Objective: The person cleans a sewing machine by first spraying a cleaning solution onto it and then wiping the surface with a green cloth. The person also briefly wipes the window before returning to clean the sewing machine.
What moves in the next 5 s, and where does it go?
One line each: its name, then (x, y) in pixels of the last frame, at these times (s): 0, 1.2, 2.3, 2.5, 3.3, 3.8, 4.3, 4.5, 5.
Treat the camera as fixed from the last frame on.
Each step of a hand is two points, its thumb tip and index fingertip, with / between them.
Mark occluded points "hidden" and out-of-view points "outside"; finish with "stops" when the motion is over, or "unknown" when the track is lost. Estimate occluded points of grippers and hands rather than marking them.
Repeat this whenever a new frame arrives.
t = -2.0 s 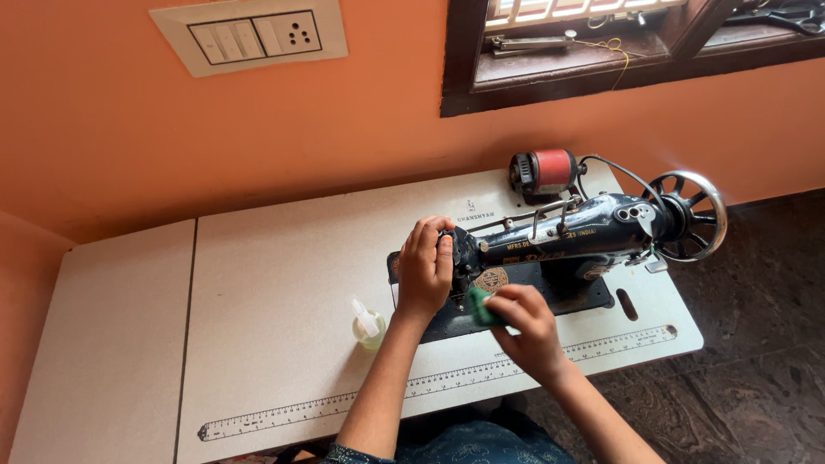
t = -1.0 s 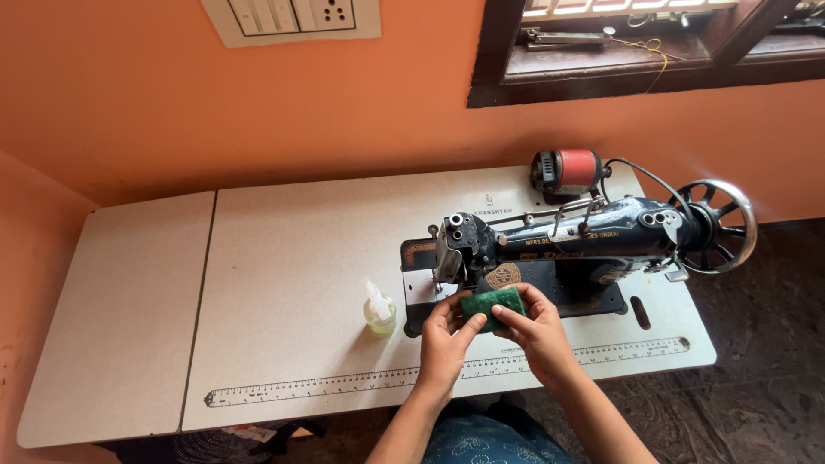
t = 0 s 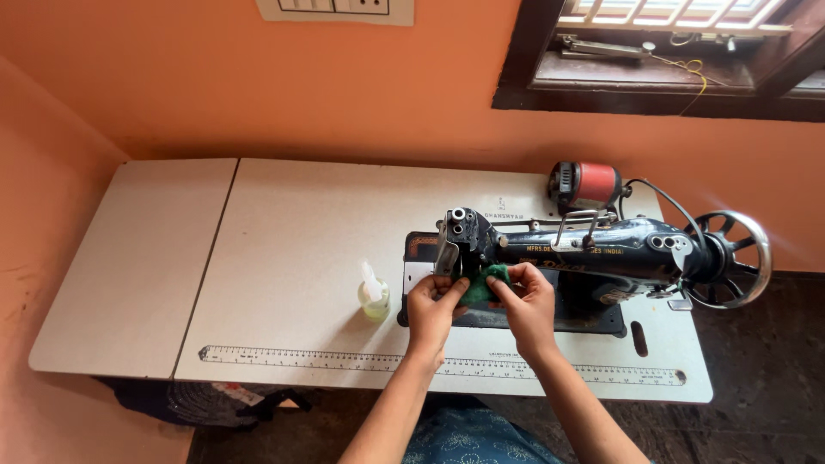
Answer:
green scrubbing cloth: (483, 285) (504, 295) (489, 273) (486, 272) (511, 308) (481, 314) (488, 312) (497, 314) (488, 321)
left hand: (464, 281)/(461, 286) (487, 299)/(492, 297) (472, 283)/(482, 283) (474, 285)/(483, 282) (500, 312)/(497, 306) (468, 314)/(453, 286) (475, 304)/(469, 289) (476, 309)/(475, 298) (472, 318)/(469, 300)
right hand: (491, 277)/(498, 278) (504, 294)/(511, 283) (486, 278)/(493, 267) (489, 278)/(492, 270) (525, 302)/(522, 283) (502, 308)/(494, 289) (488, 314)/(486, 292) (493, 317)/(492, 301) (493, 339)/(485, 323)

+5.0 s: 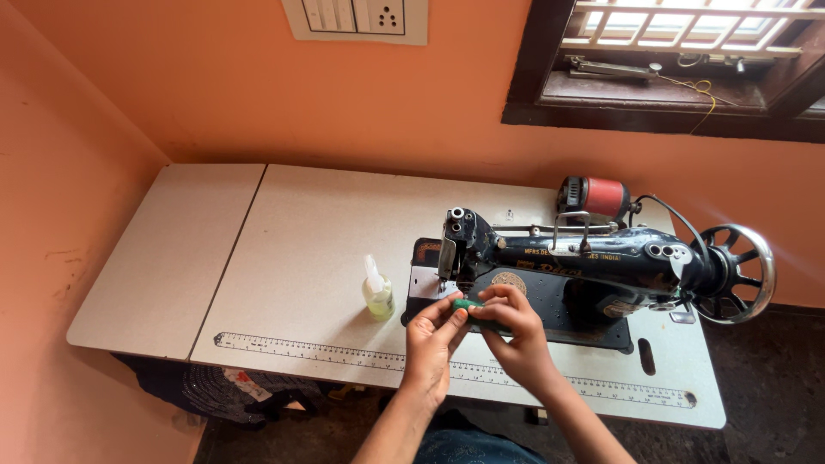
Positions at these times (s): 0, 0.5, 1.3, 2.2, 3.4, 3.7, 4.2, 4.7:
green scrubbing cloth: (478, 312) (475, 313) (463, 299) (454, 288) (451, 287) (455, 290) stops
left hand: (463, 309)/(463, 293) (458, 313)/(458, 290) (484, 218)/(490, 213) (476, 214)/(478, 236) stops
right hand: (481, 329)/(473, 313) (462, 321)/(466, 299) (454, 296)/(469, 288) (449, 283)/(455, 279) (447, 284)/(452, 284) (450, 285)/(457, 286) (449, 282)/(459, 286) (454, 286)/(461, 288)

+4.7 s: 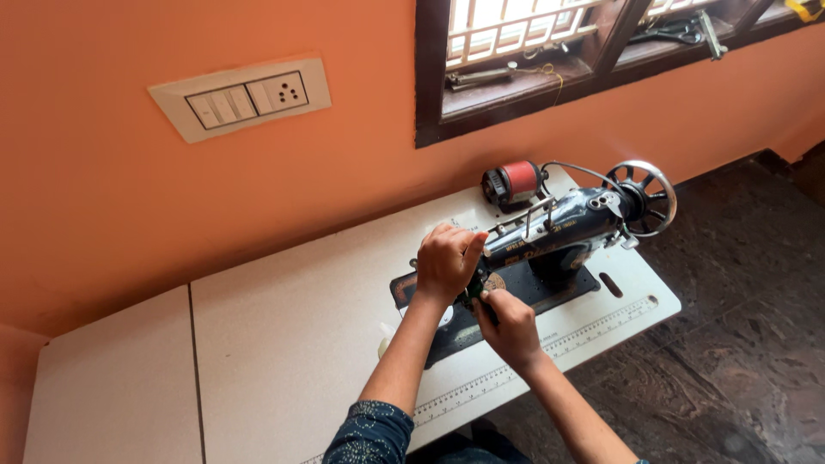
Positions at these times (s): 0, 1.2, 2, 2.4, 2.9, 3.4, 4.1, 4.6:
green scrubbing cloth: (482, 300) (495, 290) (508, 257) (494, 237) (493, 241) (499, 257) stops
right hand: (478, 302)/(486, 300) (490, 296)/(493, 286) (511, 262)/(514, 252) (495, 239)/(502, 239) (495, 244)/(503, 247) (504, 261)/(509, 258) stops

